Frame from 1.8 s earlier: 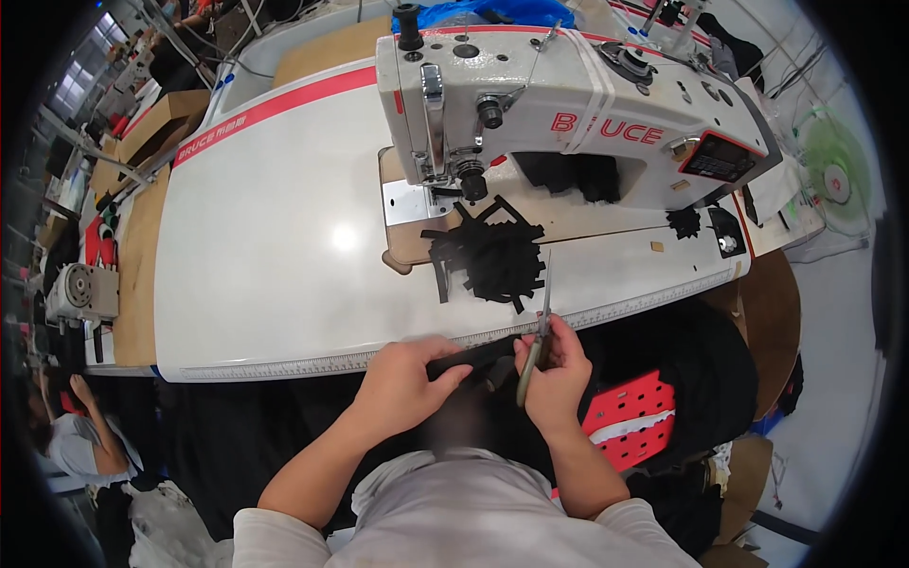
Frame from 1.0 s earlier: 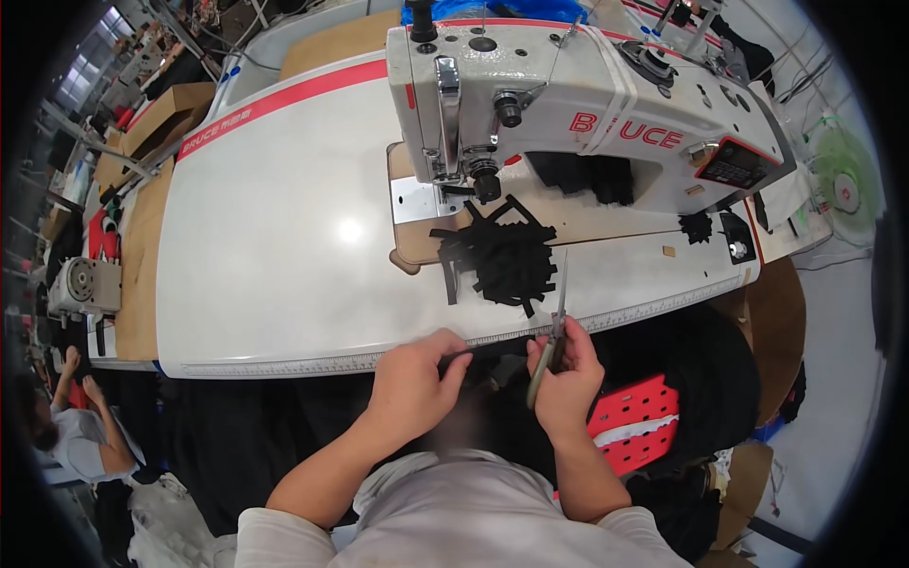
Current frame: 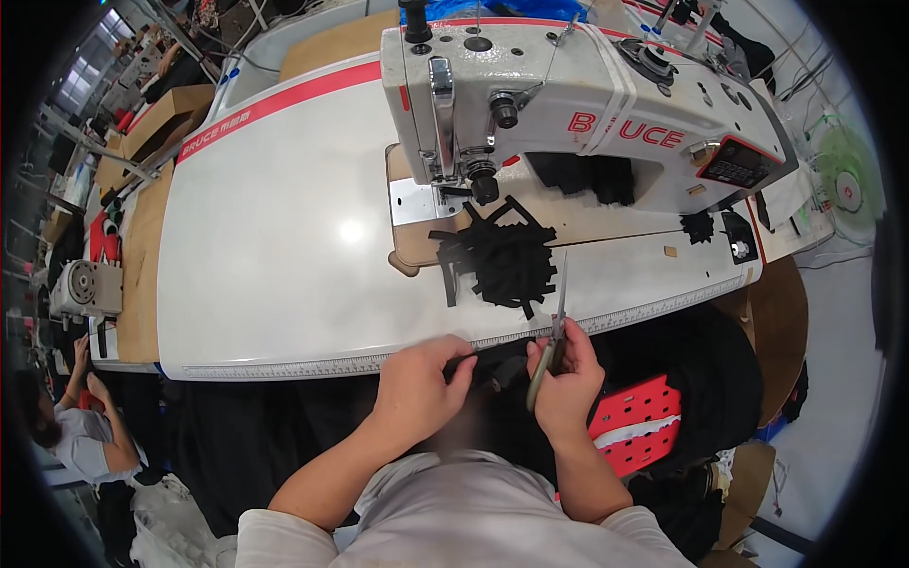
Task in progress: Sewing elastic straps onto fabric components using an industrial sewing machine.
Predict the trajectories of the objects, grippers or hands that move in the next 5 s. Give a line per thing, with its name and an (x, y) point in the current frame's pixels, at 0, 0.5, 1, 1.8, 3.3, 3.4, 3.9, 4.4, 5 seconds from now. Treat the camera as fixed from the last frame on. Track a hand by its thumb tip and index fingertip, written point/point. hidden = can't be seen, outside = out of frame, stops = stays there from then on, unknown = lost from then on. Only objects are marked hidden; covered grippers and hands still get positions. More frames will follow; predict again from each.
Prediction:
scissors with olive handles: (557, 337) (563, 331) (513, 375) (504, 335) (524, 327) (521, 328) (532, 321) (535, 323) (541, 326)
bunch of long black elastic straps: (486, 352) (492, 345) (459, 301) (445, 296) (482, 339) (484, 340) (490, 347) stops
left hand: (470, 361)/(464, 354) (474, 350)/(471, 342) (476, 267)/(473, 267) (466, 268)/(466, 270) (484, 340)/(475, 336) (486, 342)/(477, 337) (491, 353)/(481, 349) (493, 366)/(486, 358) (492, 364)/(481, 357)
right hand: (533, 343)/(556, 318) (540, 335)/(566, 311) (499, 402)/(496, 369) (497, 363)/(498, 332) (493, 358)/(514, 307) (493, 357)/(515, 307) (501, 352)/(512, 303) (505, 354)/(517, 302) (509, 362)/(520, 308)

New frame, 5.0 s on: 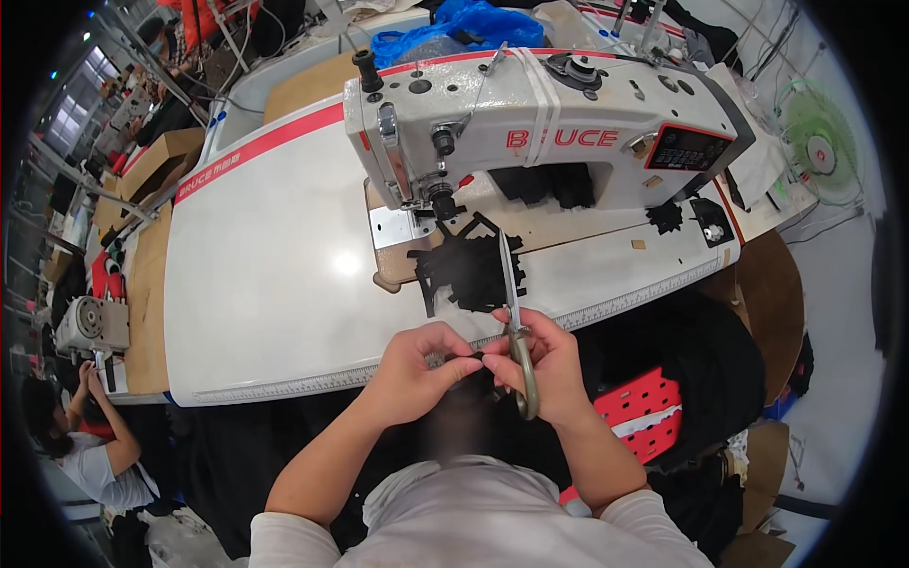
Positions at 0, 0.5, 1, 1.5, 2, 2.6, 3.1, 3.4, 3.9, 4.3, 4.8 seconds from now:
scissors with olive handles: (516, 327) (559, 329) (549, 345) (535, 334) (537, 333) (535, 336) (545, 313) (504, 365) (479, 343) (486, 338) (507, 333)
bunch of long black elastic straps: (476, 355) (478, 370) (495, 366) (476, 360) (479, 355) (475, 357) (480, 324) (435, 312) (427, 321) (423, 329) (473, 354)
left hand: (474, 366)/(463, 360) (456, 393)/(453, 373) (483, 387)/(489, 376) (466, 373)/(458, 360) (460, 368)/(453, 360) (456, 367)/(453, 359) (457, 332)/(450, 326) (452, 280)/(448, 280) (448, 293)/(446, 297) (439, 308)/(441, 309) (474, 358)/(468, 352)
right hand: (489, 362)/(495, 312) (529, 355)/(544, 316) (522, 365)/(541, 332) (515, 347)/(536, 321) (518, 347)/(537, 320) (516, 347)/(535, 321) (524, 321)/(545, 296) (492, 388)/(495, 353) (474, 371)/(472, 341) (476, 370)/(478, 340) (479, 363)/(489, 317)

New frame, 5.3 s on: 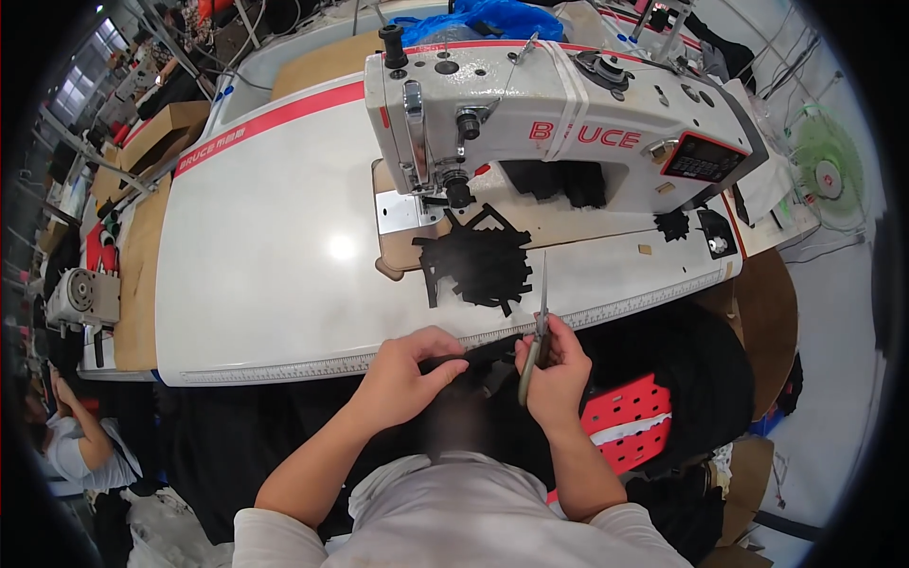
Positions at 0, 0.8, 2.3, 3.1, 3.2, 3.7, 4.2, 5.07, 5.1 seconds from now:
scissors with olive handles: (540, 331) (534, 331) (495, 360) (496, 313) (500, 314) (538, 339) (531, 332) (554, 320) (548, 330)
bunch of long black elastic straps: (479, 352) (470, 351) (441, 307) (450, 321) (461, 337) (486, 357) (473, 352) (440, 305) (440, 302)
left hand: (463, 366)/(456, 360) (451, 361)/(445, 353) (457, 280)/(456, 281) (448, 319)/(445, 317) (456, 335)/(451, 333) (478, 365)/(474, 358) (454, 361)/(449, 354) (465, 283)/(459, 283) (462, 278)/(457, 279)
right hand: (519, 343)/(539, 318) (516, 343)/(533, 318) (482, 388)/(484, 356) (477, 345)/(489, 306) (475, 344)/(488, 300) (512, 355)/(533, 323) (512, 347)/(533, 318) (527, 333)/(546, 304) (518, 349)/(533, 318)

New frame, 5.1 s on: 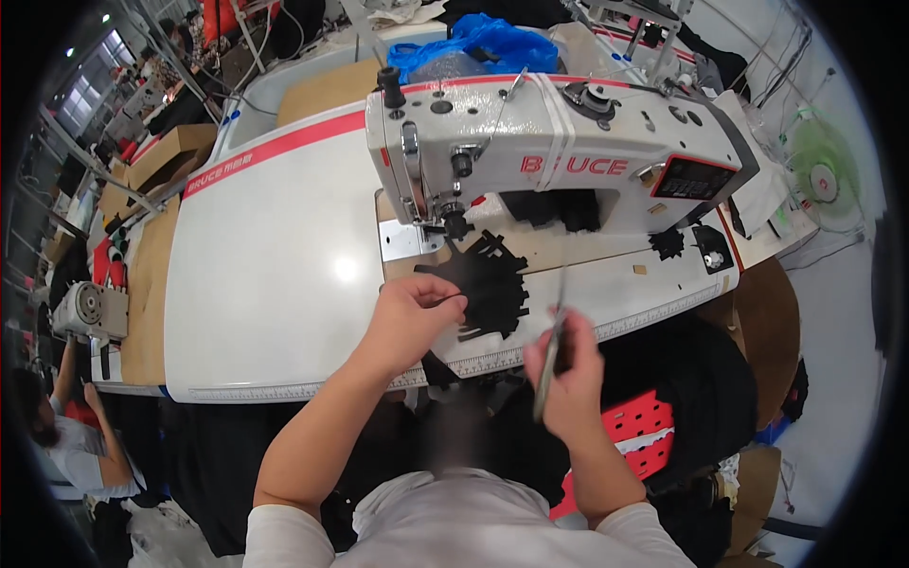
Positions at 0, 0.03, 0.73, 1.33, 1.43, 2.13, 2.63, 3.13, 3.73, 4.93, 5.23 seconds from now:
scissors with olive handles: (554, 338) (547, 347) (484, 358) (491, 336) (489, 346) (510, 332) (516, 344) (540, 355) (533, 350) (492, 365) (488, 354)
bunch of long black elastic straps: (443, 324) (443, 321) (436, 330) (447, 338) (453, 344) (460, 336) (481, 363) (489, 371) (476, 367) (444, 324) (439, 327)
left hand: (467, 303)/(461, 303) (464, 298)/(460, 299) (453, 302)/(453, 303) (447, 341)/(444, 337) (452, 345)/(448, 341) (460, 338)/(453, 338) (479, 367)/(473, 365) (479, 383)/(475, 378) (459, 377)/(453, 369) (463, 293)/(460, 294) (461, 300)/(459, 301)
right hand: (527, 351)/(546, 322) (519, 366)/(533, 336) (477, 383)/(473, 354) (491, 361)/(500, 323) (484, 377)/(495, 335) (491, 358)/(507, 316) (487, 375)/(502, 327) (513, 370)/(532, 338) (516, 360)/(533, 336) (480, 394)/(481, 365) (478, 383)/(478, 350)

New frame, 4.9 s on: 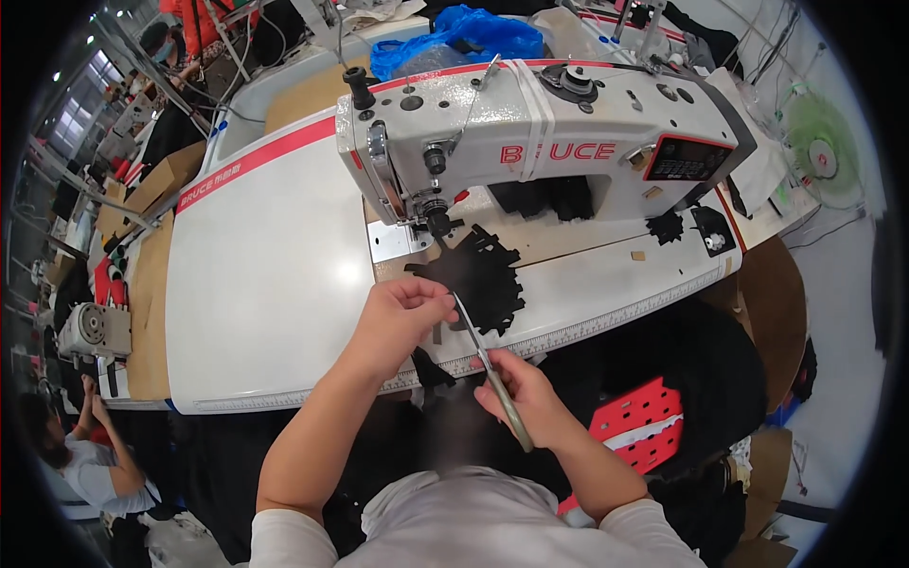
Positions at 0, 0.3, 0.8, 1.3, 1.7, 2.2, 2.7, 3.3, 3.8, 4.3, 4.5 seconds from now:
scissors with olive handles: (487, 366) (482, 356) (481, 351) (487, 338) (531, 352) (530, 348) (530, 348) (547, 333) (487, 369) (477, 357) (477, 356)
bunch of long black elastic straps: (435, 329) (431, 332) (424, 332) (458, 362) (478, 373) (472, 370) (473, 370) (478, 333) (432, 332) (420, 338) (421, 356)
left hand: (452, 298)/(449, 298) (450, 304)/(450, 305) (443, 302)/(443, 304) (456, 365)/(449, 364) (466, 379)/(462, 377) (453, 380)/(446, 374) (454, 380)/(446, 373) (457, 342)/(453, 340) (443, 297)/(444, 298) (434, 305)/(436, 309) (437, 334)/(435, 334)
right hand: (476, 397)/(476, 367) (474, 386)/(473, 353) (481, 383)/(475, 352) (465, 369)/(474, 322) (506, 371)/(522, 337) (513, 359)/(528, 336) (513, 358)/(529, 335) (523, 344)/(546, 318) (477, 396)/(475, 362) (475, 385)/(471, 356) (467, 389)/(470, 349)

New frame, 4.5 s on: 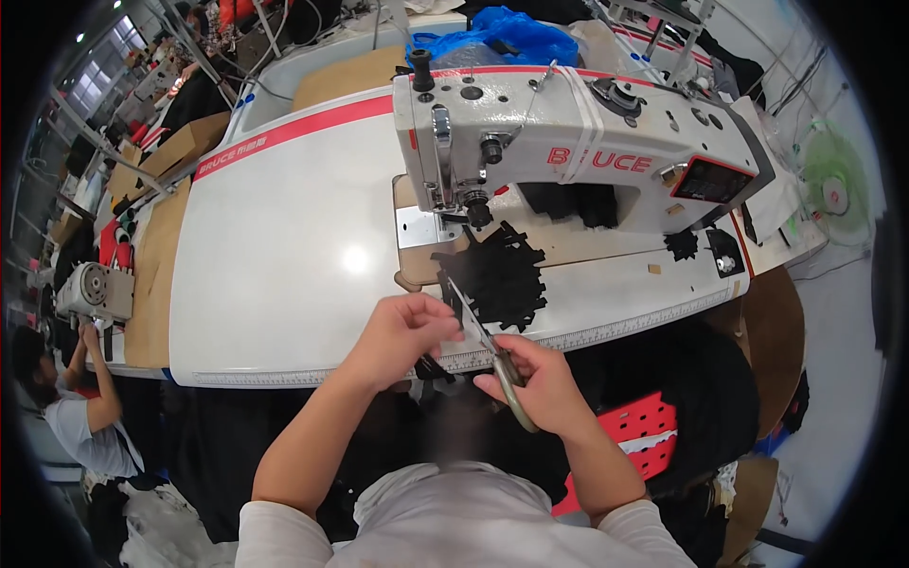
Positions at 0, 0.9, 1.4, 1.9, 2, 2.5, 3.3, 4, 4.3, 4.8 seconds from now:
scissors with olive handles: (493, 349) (545, 349) (542, 346) (541, 345) (540, 344) (537, 362) (495, 351) (523, 343) (543, 348) (542, 343)
bunch of long black elastic straps: (438, 345) (489, 367) (485, 365) (484, 362) (484, 361) (459, 322) (449, 337) (486, 365) (489, 369) (486, 362)
left hand: (456, 323)/(454, 324) (477, 377)/(473, 373) (470, 372)/(463, 367) (465, 371)/(458, 367) (465, 370)/(458, 366) (474, 277)/(472, 279) (462, 295)/(463, 296) (491, 371)/(490, 344) (474, 377)/(475, 370) (470, 371)/(465, 366)
right hand: (481, 381)/(486, 342) (526, 361)/(545, 338) (526, 359)/(544, 335) (524, 359)/(545, 333) (524, 358)/(544, 332) (514, 379)/(527, 345) (488, 377)/(489, 348) (496, 370)/(513, 327) (522, 363)/(541, 336) (526, 358)/(546, 331)

